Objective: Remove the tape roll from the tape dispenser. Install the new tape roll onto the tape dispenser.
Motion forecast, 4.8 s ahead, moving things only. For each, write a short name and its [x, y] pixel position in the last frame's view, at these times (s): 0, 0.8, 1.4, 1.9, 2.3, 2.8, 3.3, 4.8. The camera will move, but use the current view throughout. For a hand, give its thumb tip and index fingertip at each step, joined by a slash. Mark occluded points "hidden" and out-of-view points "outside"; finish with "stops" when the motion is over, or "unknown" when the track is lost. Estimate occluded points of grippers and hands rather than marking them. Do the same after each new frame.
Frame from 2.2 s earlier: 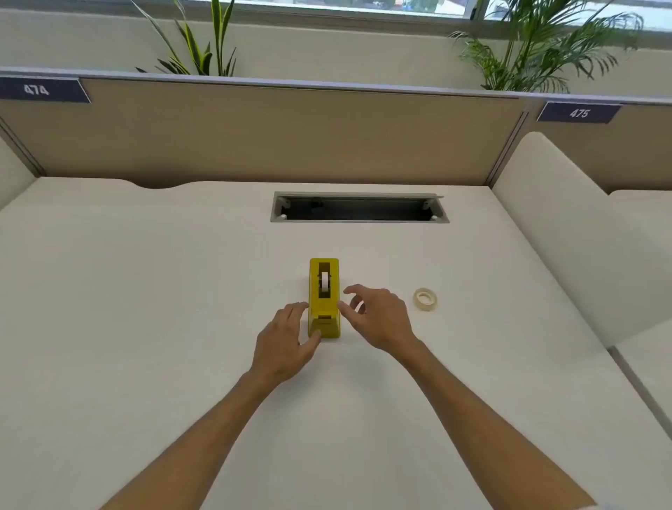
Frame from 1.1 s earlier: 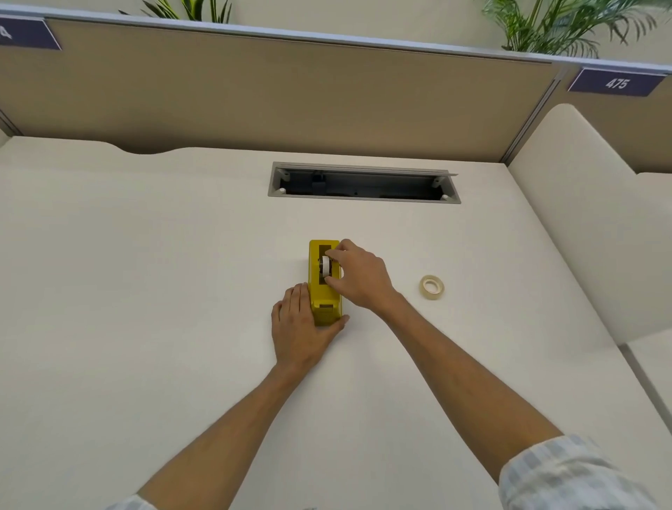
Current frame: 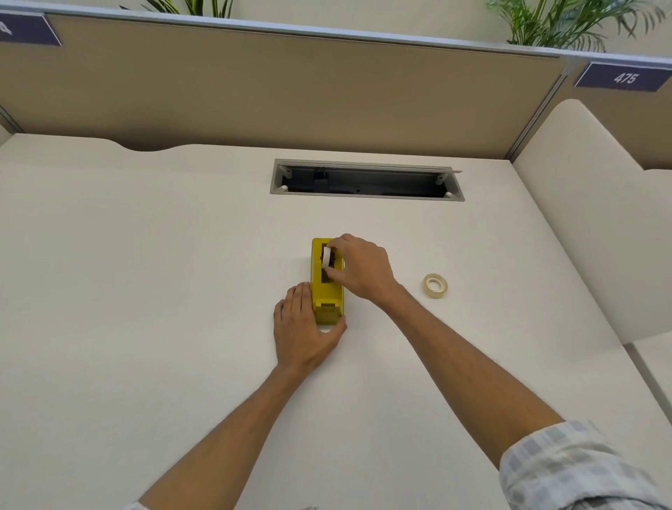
empty white tape core: [327, 257] [328, 261] [328, 255] [331, 264] [338, 288] [351, 313] [366, 315] [393, 303]
black dispenser spindle: hidden hidden [323, 256] [324, 263] [331, 283] [340, 297] [347, 300] [341, 297]
left hand: [342, 315]/[307, 284] [345, 313]/[307, 285] [345, 312]/[306, 284] [323, 319]/[300, 286] [322, 295]/[319, 274] [336, 306]/[339, 284] [339, 303]/[344, 287] [335, 307]/[339, 285]
right hand: [322, 266]/[329, 247] [321, 273]/[328, 243] [323, 263]/[329, 240] [327, 275]/[329, 251] [332, 300]/[333, 269] [343, 316]/[341, 284] [356, 317]/[359, 287] [381, 310]/[393, 289]

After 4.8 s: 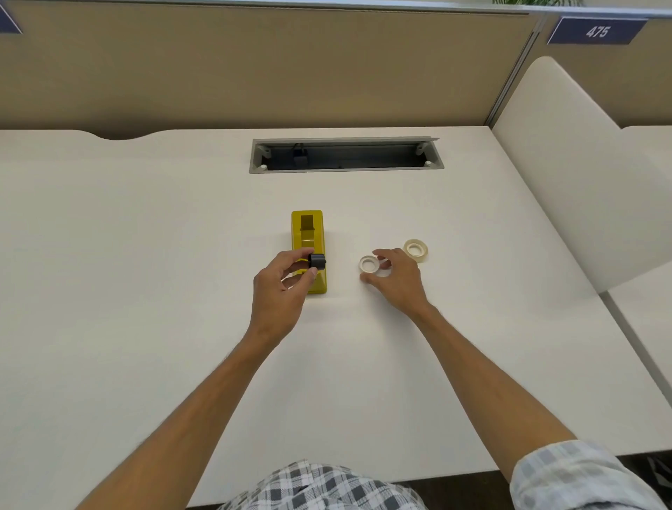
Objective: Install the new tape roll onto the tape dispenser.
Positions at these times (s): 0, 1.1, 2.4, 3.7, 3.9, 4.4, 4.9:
black dispenser spindle: [317, 261] [323, 272] [327, 263] [328, 259] [327, 258] [314, 252] [309, 232]
beige tape roll: [416, 249] [414, 246] [356, 257] [335, 259] [334, 258] [319, 252] [311, 231]
left hand: [312, 271]/[314, 250] [318, 282]/[320, 263] [320, 271]/[321, 251] [324, 271]/[325, 253] [320, 272]/[324, 253] [307, 267]/[305, 245] [274, 283]/[265, 258]
right hand: [363, 276]/[374, 256] [403, 247]/[418, 238] [358, 267]/[358, 242] [325, 267]/[342, 259] [323, 260]/[339, 263] [311, 251]/[318, 256] [305, 233]/[315, 237]

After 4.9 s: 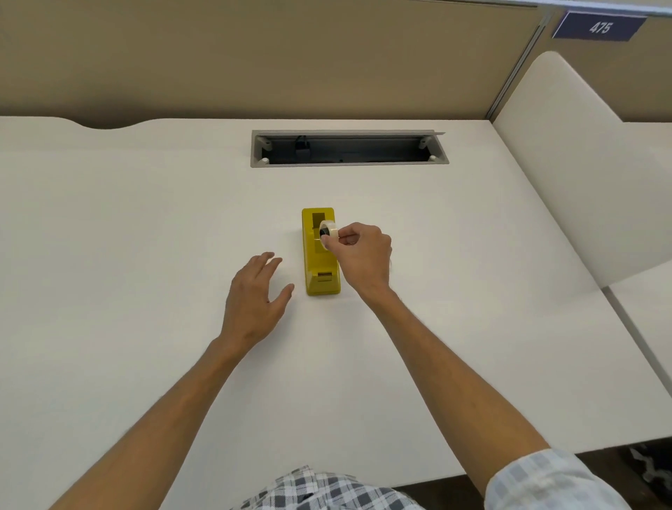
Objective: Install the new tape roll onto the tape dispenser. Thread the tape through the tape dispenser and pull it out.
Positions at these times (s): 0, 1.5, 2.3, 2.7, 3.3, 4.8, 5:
left hand: [289, 285]/[277, 258] [281, 292]/[261, 264] [285, 279]/[267, 254] [313, 241]/[304, 211] [324, 241]/[318, 218] [326, 236]/[323, 220] [326, 237]/[324, 220]
right hand: [323, 233]/[332, 237] [318, 232]/[321, 224] [319, 232]/[317, 223] [320, 233]/[323, 224] [324, 228]/[326, 230] [323, 220]/[324, 223] [325, 218]/[323, 222]

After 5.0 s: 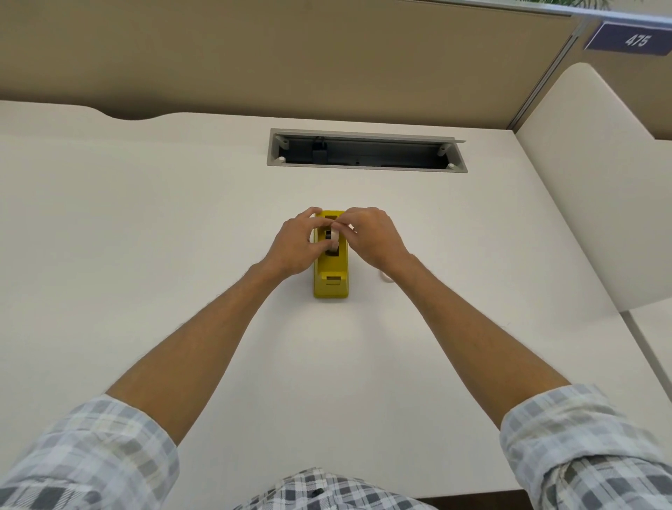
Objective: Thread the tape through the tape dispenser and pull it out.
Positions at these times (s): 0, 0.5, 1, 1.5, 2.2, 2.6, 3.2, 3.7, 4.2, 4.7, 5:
left hand: [337, 240]/[336, 223] [338, 244]/[333, 223] [338, 249]/[333, 223] [338, 247]/[333, 223] [337, 246]/[332, 223] [338, 247]/[333, 224] [339, 248]/[333, 224] [329, 242]/[334, 226] [335, 240]/[331, 217] [332, 251]/[331, 221] [332, 256]/[331, 220]
right hand: [337, 221]/[335, 225] [339, 239]/[339, 234] [337, 236]/[337, 236] [338, 237]/[337, 237] [336, 229]/[338, 242] [335, 230]/[338, 241] [338, 241]/[339, 241] [338, 235]/[341, 238] stops

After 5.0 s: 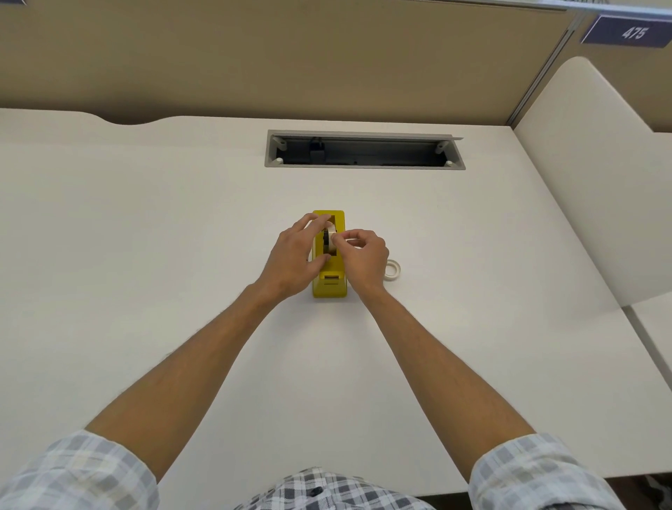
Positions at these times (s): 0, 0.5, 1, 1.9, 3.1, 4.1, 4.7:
left hand: [330, 255]/[328, 219] [334, 253]/[328, 212] [332, 250]/[326, 206] [336, 243]/[331, 221] [334, 244]/[335, 223] stops
right hand: [335, 233]/[337, 237] [335, 232]/[337, 238] [334, 233]/[337, 237] [336, 231]/[337, 229] [329, 224]/[328, 225] [328, 229]/[330, 230] [329, 232]/[333, 233]

